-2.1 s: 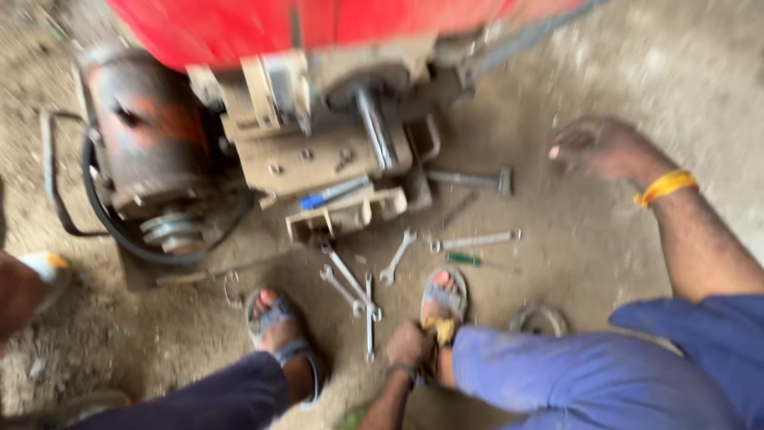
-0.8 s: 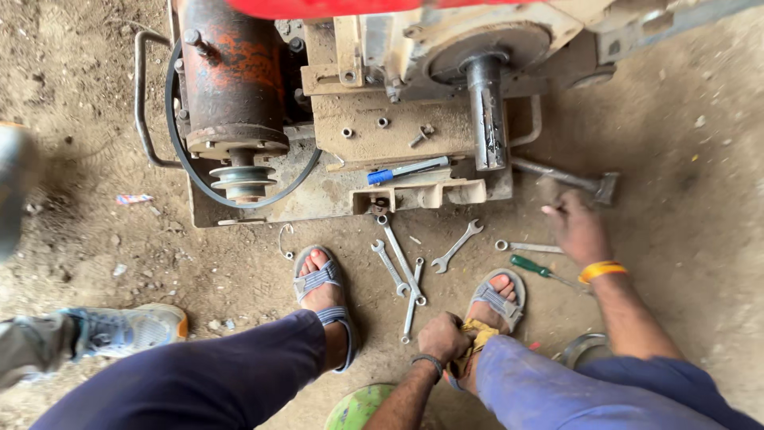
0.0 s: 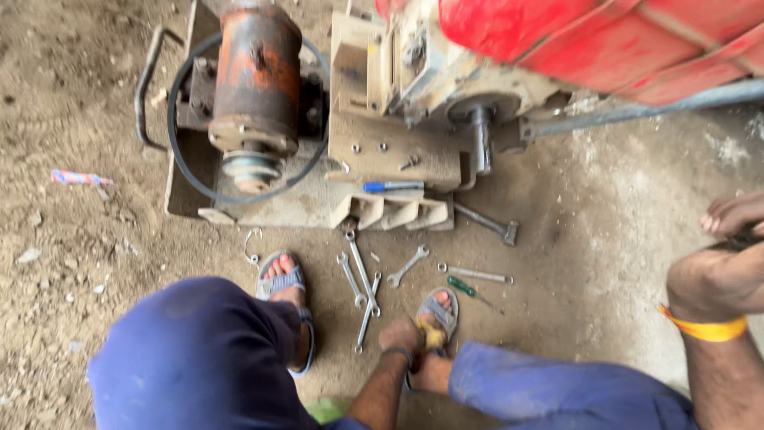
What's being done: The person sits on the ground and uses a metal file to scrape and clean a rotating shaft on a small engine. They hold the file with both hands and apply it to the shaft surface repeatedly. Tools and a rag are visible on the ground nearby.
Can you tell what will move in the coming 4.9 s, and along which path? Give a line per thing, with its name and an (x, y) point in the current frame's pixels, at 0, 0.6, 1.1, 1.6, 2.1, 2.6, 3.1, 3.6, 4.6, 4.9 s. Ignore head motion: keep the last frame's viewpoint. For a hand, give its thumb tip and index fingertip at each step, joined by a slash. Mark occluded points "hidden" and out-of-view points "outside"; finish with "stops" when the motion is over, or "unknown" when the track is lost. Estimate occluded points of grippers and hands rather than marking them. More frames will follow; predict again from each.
flat metal file: (743, 236) (588, 221) (509, 213) (432, 144) (572, 54) (718, 73) (761, 127) (706, 103) (639, 130) (627, 135)
yellow rag with red trim: (430, 333) (423, 330) (442, 249) (509, 216) (608, 140) (602, 73) (653, 118) (630, 142) (631, 129) (640, 152)
left hand: (418, 348)/(408, 335) (417, 320)/(406, 323) (427, 255)/(435, 257) (497, 258)/(496, 201) (601, 140)/(557, 120) (641, 62)/(591, 50) (680, 113)/(651, 68) (611, 165)/(637, 112) (673, 110)/(625, 104) (691, 156)/(636, 90)
right hand: (718, 210)/(679, 229) (591, 201)/(580, 197) (516, 227)/(519, 239) (484, 203)/(471, 206) (605, 142)/(571, 139) (687, 141)/(679, 131) (702, 139)/(674, 137) (636, 155)/(627, 129) (648, 177)/(663, 142) (586, 196)/(592, 162)

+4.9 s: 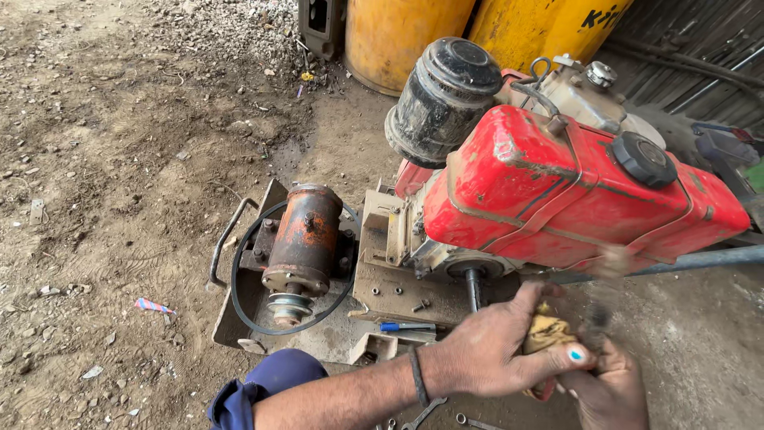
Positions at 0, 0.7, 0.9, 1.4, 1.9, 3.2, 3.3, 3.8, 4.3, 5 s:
flat metal file: (600, 305) (613, 318) (615, 316) (608, 317) (615, 309) (530, 339) (520, 328) (498, 313) (500, 307) (496, 299)
yellow rag with red trim: (547, 344) (543, 350) (541, 363) (535, 360) (536, 351) (451, 275) (463, 300) (460, 380) (447, 380) (446, 374)
left hand: (569, 356)/(547, 291) (560, 369)/(537, 339) (561, 393)/(535, 353) (543, 381)/(523, 342) (539, 354)/(523, 335) (470, 273)/(473, 263) (478, 291)/(479, 282) (454, 388)/(449, 375) (438, 390)/(432, 377) (434, 379)/(430, 369)
right hand: (553, 367)/(555, 333) (572, 355)/(562, 347) (563, 361)/(559, 339) (559, 356)/(557, 345) (573, 351)/(565, 335) (529, 328)/(518, 333) (521, 315)/(511, 327) (498, 314)/(484, 307) (502, 288)/(484, 302) (502, 275)/(485, 289)

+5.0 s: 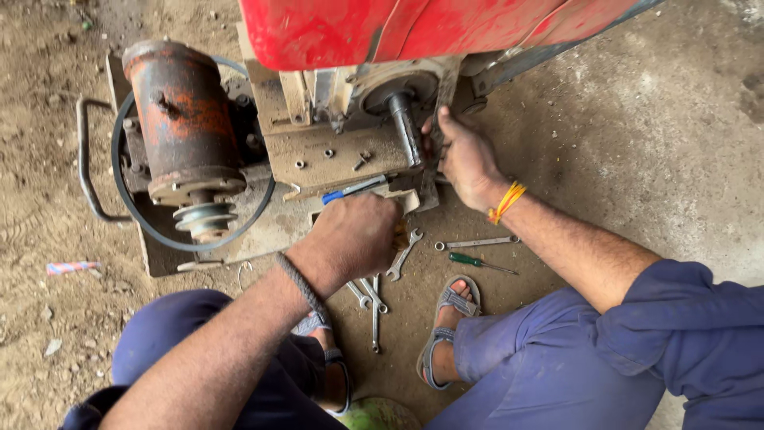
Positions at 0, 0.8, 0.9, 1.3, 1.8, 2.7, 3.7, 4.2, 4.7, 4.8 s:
flat metal file: (439, 124) (446, 118) (444, 128) (453, 114) (484, 86) (482, 67) (498, 71) (467, 69) (442, 71) (436, 71)
right hand: (439, 87)/(421, 115) (447, 92)/(431, 119) (443, 102)/(430, 126) (452, 100)/(440, 127) (480, 86)/(485, 103) (490, 76)/(501, 87) (494, 70)/(504, 80) (454, 71)/(465, 72) (434, 74)/(451, 75) (431, 74)/(447, 76)

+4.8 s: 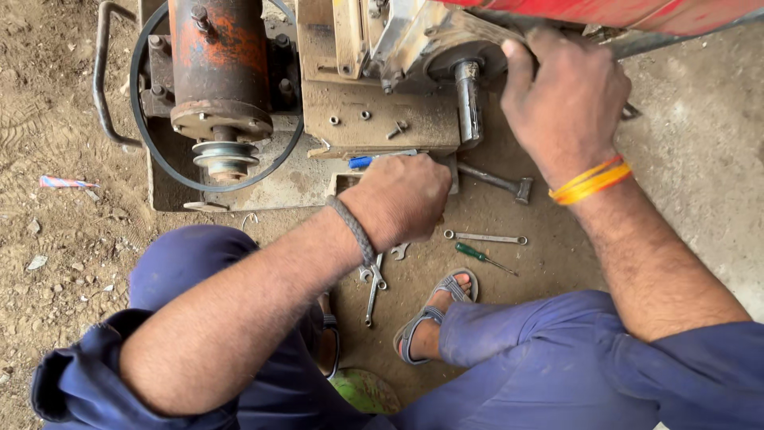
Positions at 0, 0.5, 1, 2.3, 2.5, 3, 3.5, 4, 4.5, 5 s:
flat metal file: (525, 43) (565, 50) (556, 47) (534, 45) (547, 44) (525, 39) (503, 120) (489, 127) (451, 128) (473, 123)
yellow rag with red trim: hidden hidden hidden hidden hidden hidden hidden (414, 230) (413, 233) (411, 251)
left hand: (425, 210)/(421, 204) (429, 203)/(427, 203) (431, 200)/(428, 200) (432, 198)/(428, 195) (433, 198)/(430, 198) (434, 193)/(433, 192) (416, 235)/(401, 219) (416, 241)/(396, 226) (406, 241)/(394, 223) (402, 252)/(393, 234)
right hand: (519, 46)/(535, 52) (551, 43)/(567, 60) (531, 44)/(549, 54) (529, 55)/(548, 49) (545, 56)/(563, 47) (527, 56)/(545, 55) (491, 97)/(487, 98) (482, 86)/(507, 28) (448, 98)/(472, 47) (469, 95)/(502, 41)

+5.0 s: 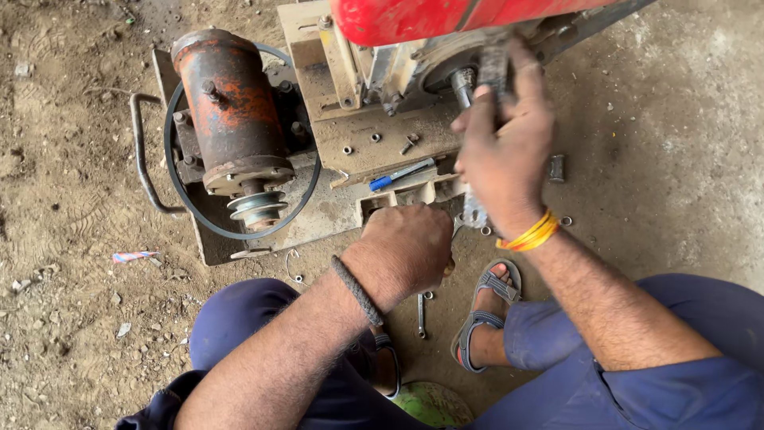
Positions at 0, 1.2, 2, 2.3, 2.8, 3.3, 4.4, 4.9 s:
flat metal file: (485, 131) (451, 123) (447, 124) (498, 126) (470, 136) (473, 122) (472, 128) (464, 128)
left hand: (440, 271)/(428, 254) (431, 277)/(428, 266) (436, 282)/(426, 265) (433, 285)/(424, 263) (434, 290)/(423, 263) (428, 269)/(419, 261) (430, 265)/(426, 257) (431, 262)/(428, 255)
right hand: (475, 105)/(497, 46) (452, 117)/(466, 65) (441, 141)/(453, 78) (496, 97)/(515, 49) (463, 115)/(480, 58) (468, 111)/(483, 59) (469, 118)/(480, 57) (458, 118)/(466, 60)

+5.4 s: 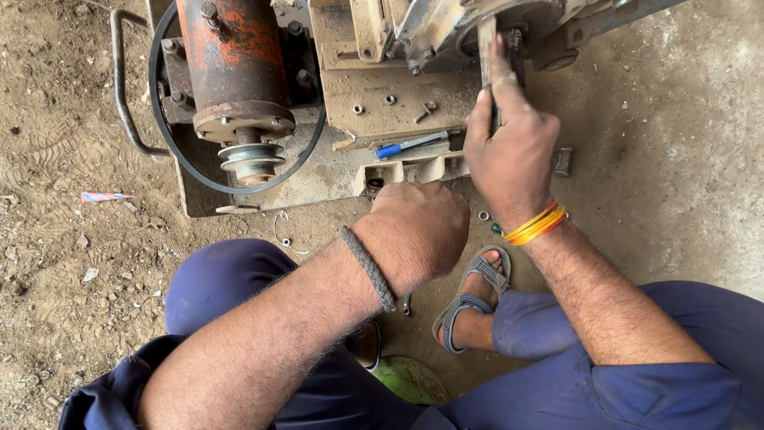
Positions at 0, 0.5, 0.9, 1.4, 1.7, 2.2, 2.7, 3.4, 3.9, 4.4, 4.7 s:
flat metal file: (491, 93) (585, 105) (581, 47) (620, 45) (625, 61) (568, 69) (567, 18) (582, 59) (648, 52) (603, 54) hidden
left hand: (441, 248)/(435, 235) (432, 242)/(422, 232) (434, 244)/(414, 232) (417, 239)/(404, 235) (417, 236)/(408, 233) (413, 239)/(405, 234) (411, 239)/(408, 232) (415, 234)/(406, 233) (412, 233)/(406, 233) (422, 236)/(410, 232) (425, 241)/(410, 231)
right hand: (486, 94)/(499, 40) (552, 112)/(568, 28) (595, 53)/(606, 51) (591, 40)/(595, 29) (615, 57)/(613, 61) (564, 61)/(566, 99) (580, 27)/(603, 24) (563, 66)/(563, 17) (612, 44)/(576, 31) (612, 72)/(596, 60) (623, 49)/(627, 67)

